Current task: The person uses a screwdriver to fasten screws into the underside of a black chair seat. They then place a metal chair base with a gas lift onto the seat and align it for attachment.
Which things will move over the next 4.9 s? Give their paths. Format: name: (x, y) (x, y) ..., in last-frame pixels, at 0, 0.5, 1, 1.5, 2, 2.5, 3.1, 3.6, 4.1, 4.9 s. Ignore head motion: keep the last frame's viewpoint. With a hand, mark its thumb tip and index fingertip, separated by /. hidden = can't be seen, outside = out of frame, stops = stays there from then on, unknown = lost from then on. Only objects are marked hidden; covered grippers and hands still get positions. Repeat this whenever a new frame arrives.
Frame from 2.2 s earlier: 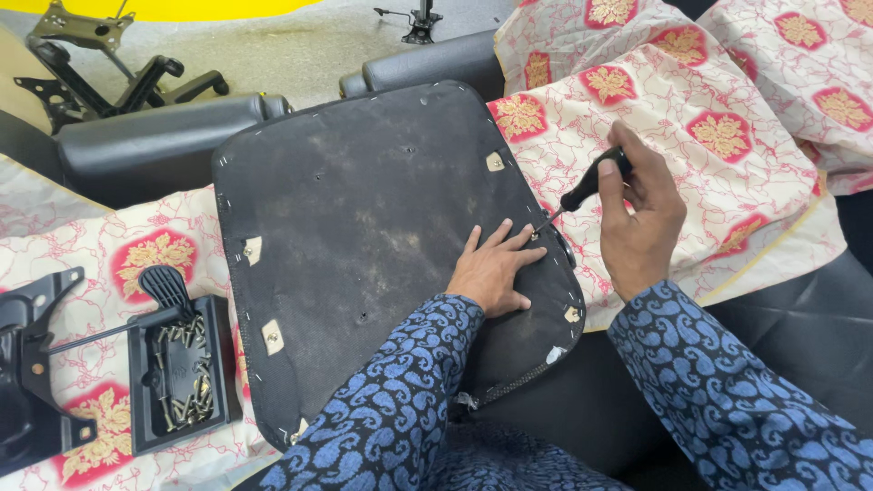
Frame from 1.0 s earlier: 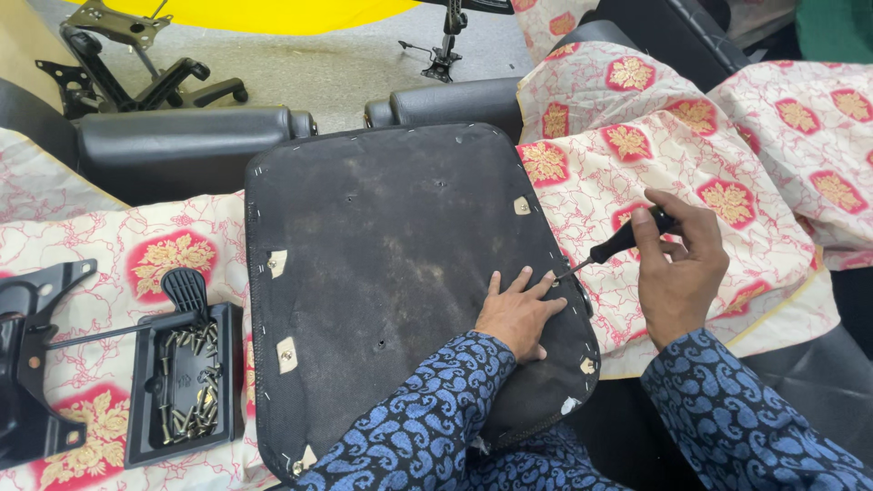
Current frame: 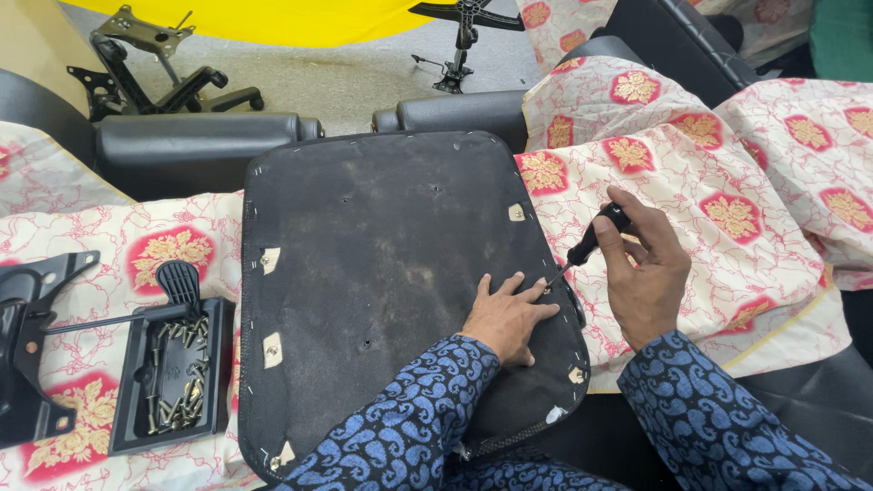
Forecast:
black-handled screwdriver: (584, 248) (595, 246) (598, 242) (448, 257) (428, 236) stops
left hand: (527, 367)/(557, 309) (529, 366)/(558, 310) (530, 356)/(542, 307) (331, 291)/(320, 277) (223, 357)/(196, 344) (192, 380)/(168, 379) (201, 370)/(184, 359) (203, 365)/(173, 363) (184, 340)/(178, 354) (196, 353)/(173, 354)
right hand: (599, 224)/(611, 192) (619, 229)/(636, 193) (607, 217)/(631, 191) (454, 305)/(456, 297) (290, 290)/(284, 280) (209, 372)/(190, 357) (208, 367)/(186, 351) (211, 353)/(191, 345) (203, 364)/(186, 344) (203, 352)/(193, 344)

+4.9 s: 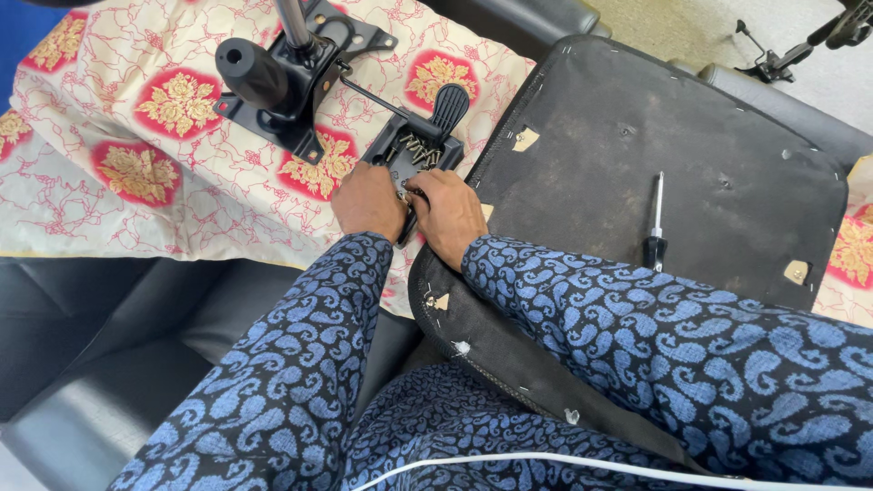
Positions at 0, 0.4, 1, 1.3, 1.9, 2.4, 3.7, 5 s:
small metal screw: hidden hidden (521, 221) (690, 299) (822, 427) (811, 470) (784, 474) (788, 480)
left hand: (399, 197)/(385, 186) (400, 194)/(389, 191) (472, 181)/(470, 170) (653, 243)/(654, 228) (761, 458)/(768, 452) outside/(783, 489) (770, 484)/(773, 472) (769, 489)/(770, 479)
right hand: (414, 199)/(412, 188) (412, 192)/(413, 182) (520, 229)/(525, 216) (693, 304)/(698, 298) (822, 436)/(827, 422) outside/(813, 470) (812, 490)/(792, 470) outside/(796, 475)

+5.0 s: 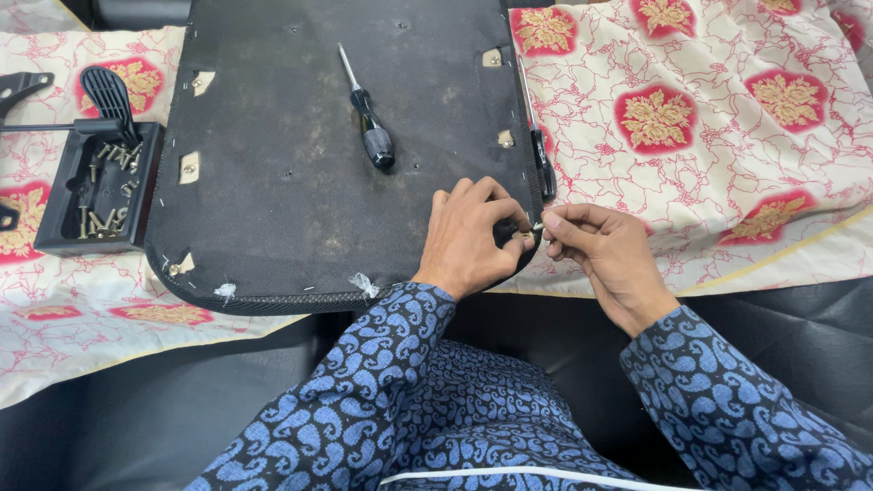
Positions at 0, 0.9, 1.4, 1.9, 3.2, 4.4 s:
black-handled screwdriver: (366, 110) (366, 110) (366, 110) (366, 110) (368, 69) (610, 141)
small metal screw: (539, 226) (538, 225) (526, 232) (520, 232) (522, 225) (525, 226)
right hand: (555, 221)/(546, 219) (560, 219)/(548, 219) (540, 222)/(533, 222) (528, 225)/(524, 221) (394, 74)/(378, 58) (644, 109)/(682, 37)

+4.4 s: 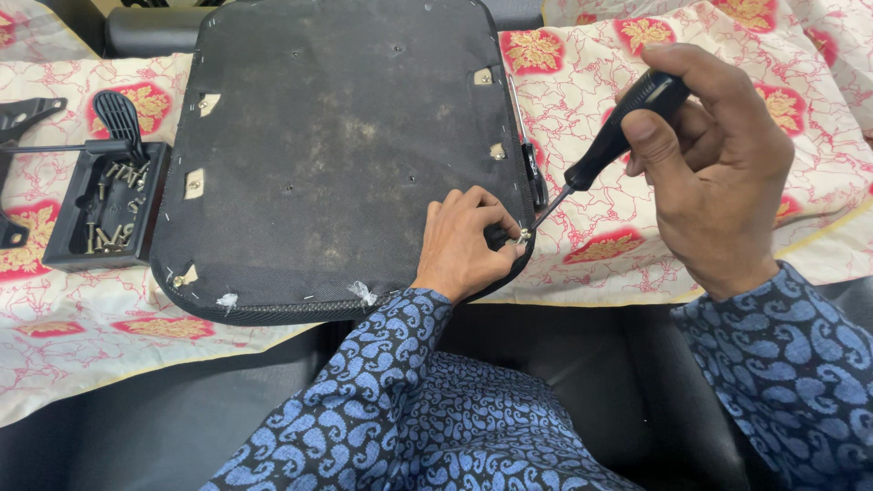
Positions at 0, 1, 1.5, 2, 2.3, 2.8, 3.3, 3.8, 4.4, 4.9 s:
black-handled screwdriver: (600, 153) (577, 158) (576, 166) (580, 164) (577, 158) (579, 161) (582, 164) (583, 159) (580, 160) (579, 171)
right hand: (628, 121)/(660, 56) (601, 137)/(618, 62) (590, 135)/(606, 71) (590, 120)/(608, 73) (617, 129)/(627, 48) (619, 134)/(637, 47) (623, 131)/(636, 59) (617, 111)/(630, 46) (614, 116)/(625, 50) (593, 129)/(608, 72)

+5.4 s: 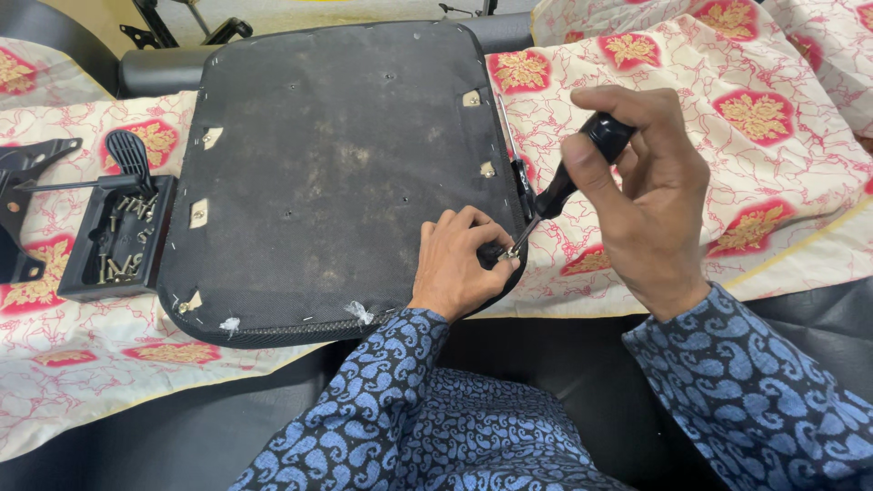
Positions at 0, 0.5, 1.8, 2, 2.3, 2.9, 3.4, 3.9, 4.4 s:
right hand: (576, 142)/(585, 101) (560, 142)/(577, 101) (603, 135)/(582, 95) (586, 144)/(584, 90) (588, 139)/(574, 88) (592, 137)/(583, 79) (595, 142)/(582, 92) (569, 136)/(564, 105) (557, 139)/(570, 111)

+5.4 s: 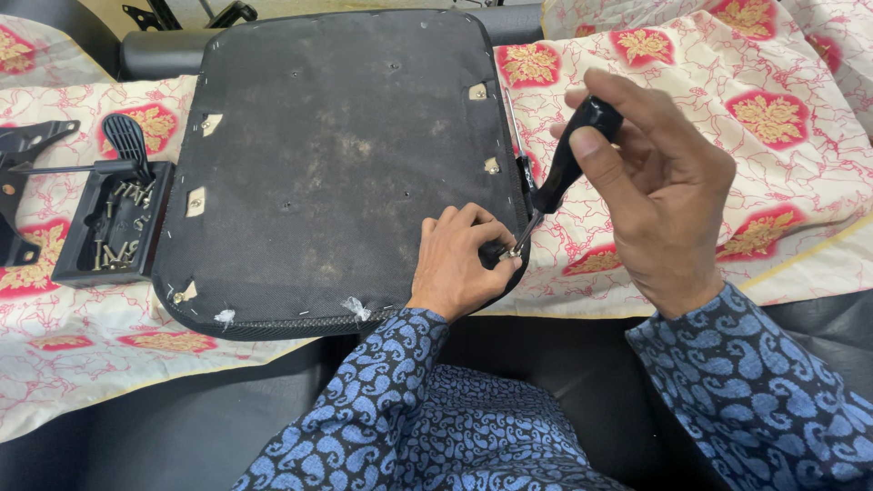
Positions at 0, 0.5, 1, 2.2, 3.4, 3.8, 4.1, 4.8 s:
black-handled screwdriver: (561, 177) (562, 174) (555, 181) (567, 187) (568, 182) (568, 186) (567, 177) (579, 187)
right hand: (584, 140)/(596, 89) (591, 126)/(595, 72) (578, 139)/(576, 94) (586, 138)/(591, 109) (602, 125)/(590, 91) (595, 128)/(593, 95) (602, 141)/(613, 79) (611, 128)/(618, 91)

